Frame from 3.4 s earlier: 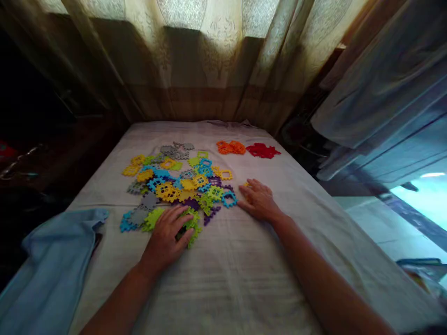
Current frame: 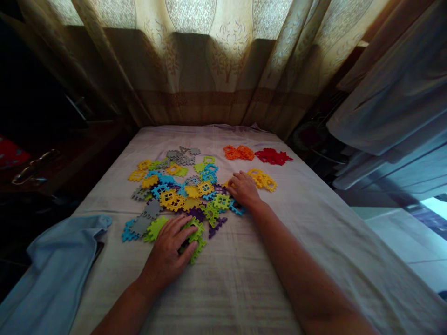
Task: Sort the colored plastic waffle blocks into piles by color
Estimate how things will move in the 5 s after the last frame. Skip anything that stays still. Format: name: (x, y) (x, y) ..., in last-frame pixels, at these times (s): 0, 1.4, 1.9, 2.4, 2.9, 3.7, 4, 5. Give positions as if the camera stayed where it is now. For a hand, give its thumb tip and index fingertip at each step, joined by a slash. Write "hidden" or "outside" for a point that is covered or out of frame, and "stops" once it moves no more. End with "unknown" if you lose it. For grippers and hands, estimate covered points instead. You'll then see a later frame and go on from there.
yellow cutout waffle block: (205, 188) (213, 183) (262, 185) (262, 184) hidden hidden hidden hidden
solid yellow waffle block: (192, 191) (192, 191) (192, 191) (192, 191) (191, 189) (252, 172) (251, 175) hidden
yellow waffle block: (191, 203) (191, 203) (191, 203) (191, 203) (191, 203) (191, 203) (191, 203) (211, 180)
right hand: (228, 187)/(227, 185) (220, 182)/(219, 178) (265, 184)/(266, 182) (266, 182)/(263, 180) (189, 201)/(186, 195) (252, 176)/(251, 172) (254, 177)/(253, 172) (221, 180)/(219, 178)

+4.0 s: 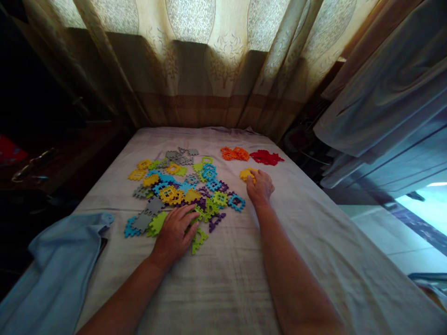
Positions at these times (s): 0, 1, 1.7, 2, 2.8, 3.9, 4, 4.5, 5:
yellow waffle block: (192, 195) (214, 177) (258, 183) hidden hidden hidden hidden hidden hidden
yellow round-hole waffle block: (169, 194) (169, 194) (169, 194) (169, 194) (163, 194) (265, 184) (265, 184) (265, 183) hidden
solid yellow square block: (151, 180) (151, 180) (151, 180) (151, 180) (151, 180) (151, 180) (151, 180) (145, 178) (232, 178)
left hand: (196, 223)/(199, 216) (196, 224)/(199, 217) (196, 223)/(199, 216) (190, 220)/(194, 215) (150, 205)/(152, 198) (143, 199)/(143, 195) (144, 193)/(142, 189) (145, 181)/(143, 180) (225, 177)/(227, 173)
right hand: (249, 176)/(249, 172) (220, 178)/(217, 177) (263, 186)/(258, 180) (232, 187)/(225, 185) (167, 199)/(165, 195) (278, 185)/(275, 182) (277, 184)/(273, 182) stops

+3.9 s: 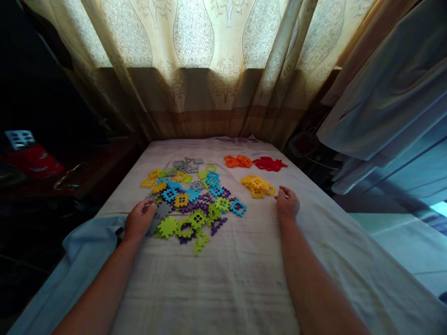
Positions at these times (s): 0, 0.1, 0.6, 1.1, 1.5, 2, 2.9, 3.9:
solid yellow square block: (159, 187) (159, 187) (156, 185) (234, 184) (243, 184) (242, 185) (242, 185) hidden
yellow cutout waffle block: (155, 175) (155, 175) (155, 175) (155, 175) (155, 175) (155, 170) (196, 162) (244, 181)
left hand: (153, 204)/(153, 201) (154, 198)/(153, 195) (155, 187)/(154, 187) (227, 183)/(229, 179) (235, 182)/(237, 178) (160, 171)/(155, 167) (192, 161)/(191, 161) (191, 174)/(191, 174)
right hand: (280, 190)/(277, 187) (279, 190)/(276, 187) (278, 189)/(274, 187) (277, 188)/(273, 186) (276, 188)/(272, 185) stops

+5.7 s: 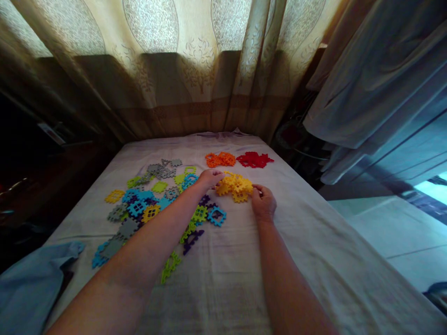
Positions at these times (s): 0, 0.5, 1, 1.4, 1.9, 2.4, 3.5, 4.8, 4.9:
yellow four-pane window block: (152, 213) (152, 213) (150, 212) (191, 190) (224, 183) (224, 183) hidden hidden hidden
yellow square waffle block: (115, 196) (115, 196) (115, 196) (115, 196) (115, 196) (115, 194) (234, 181) hidden hidden
pile of yellow waffle blocks: (235, 187) (235, 187) (235, 187) (235, 187) (235, 187) (235, 187) (240, 187) (279, 182) (280, 183)
left hand: (222, 176)/(223, 178) (173, 187)/(173, 187) (154, 220)/(157, 208) (191, 187)/(192, 184) (209, 175)/(210, 171) (120, 197)/(111, 195) (229, 187)/(230, 176) (173, 227)/(176, 217) (174, 227)/(176, 217)
right hand: (255, 189)/(252, 186) (256, 189)/(252, 186) (255, 190)/(252, 187) (255, 190)/(251, 187) (255, 189)/(251, 187) (254, 190)/(251, 188) (255, 189)/(251, 186) (250, 179)/(252, 178) (252, 178)/(253, 176)

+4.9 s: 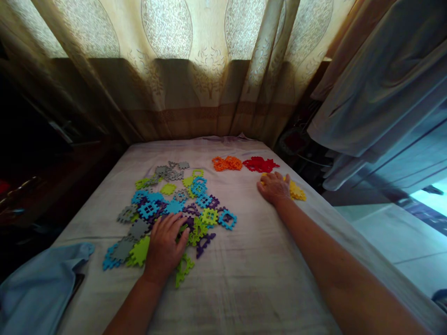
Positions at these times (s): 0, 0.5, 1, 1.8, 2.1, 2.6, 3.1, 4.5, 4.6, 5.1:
pile of mixed-color waffle blocks: (170, 209) (163, 219) (157, 222) (160, 222) (160, 235) (165, 230) stops
solid green waffle block: hidden hidden hidden hidden hidden (190, 219) (190, 219) (190, 221) (201, 218) (243, 221)
left hand: (186, 230)/(186, 220) (197, 264)/(193, 231) (148, 238)/(144, 223) (141, 239)/(129, 223) (144, 237)/(132, 221) (140, 235)/(134, 220) (120, 197)/(113, 195) (129, 261)/(132, 245) (129, 262)/(133, 245) (125, 263)/(132, 248)
right hand: (260, 182)/(261, 181) (213, 227)/(216, 210) (190, 199)/(191, 190) (151, 185)/(156, 180) (155, 214)/(154, 209) (180, 186)/(182, 185) (211, 204)/(217, 193) (190, 229)/(191, 215) (200, 224)/(200, 217) (246, 220)/(249, 207)

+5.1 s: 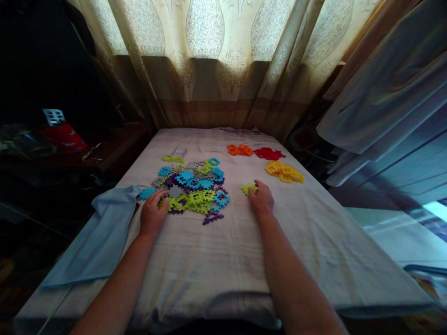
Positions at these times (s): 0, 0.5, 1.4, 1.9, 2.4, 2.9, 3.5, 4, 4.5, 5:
green cutout waffle block: (208, 195) (209, 196) (231, 183) (250, 187) (251, 188) (251, 188) hidden hidden hidden hidden
green waffle block: hidden hidden (210, 200) (210, 200) (210, 201) (220, 192) (245, 187) stops
left hand: (166, 199)/(168, 193) (166, 199)/(168, 194) (166, 199)/(168, 194) (166, 199)/(169, 194) (167, 199)/(169, 194) (167, 199)/(170, 195) (168, 200)/(170, 195) (174, 201)/(175, 196) (182, 207)/(179, 198) (185, 212)/(180, 198)
right hand: (252, 188)/(255, 181) (210, 202)/(210, 191) (233, 188)/(236, 181) (253, 189)/(257, 184) (208, 211)/(210, 195) (218, 200)/(221, 186) (242, 189)/(248, 180) (199, 209)/(199, 193) (198, 207)/(198, 197) (200, 201)/(200, 192)

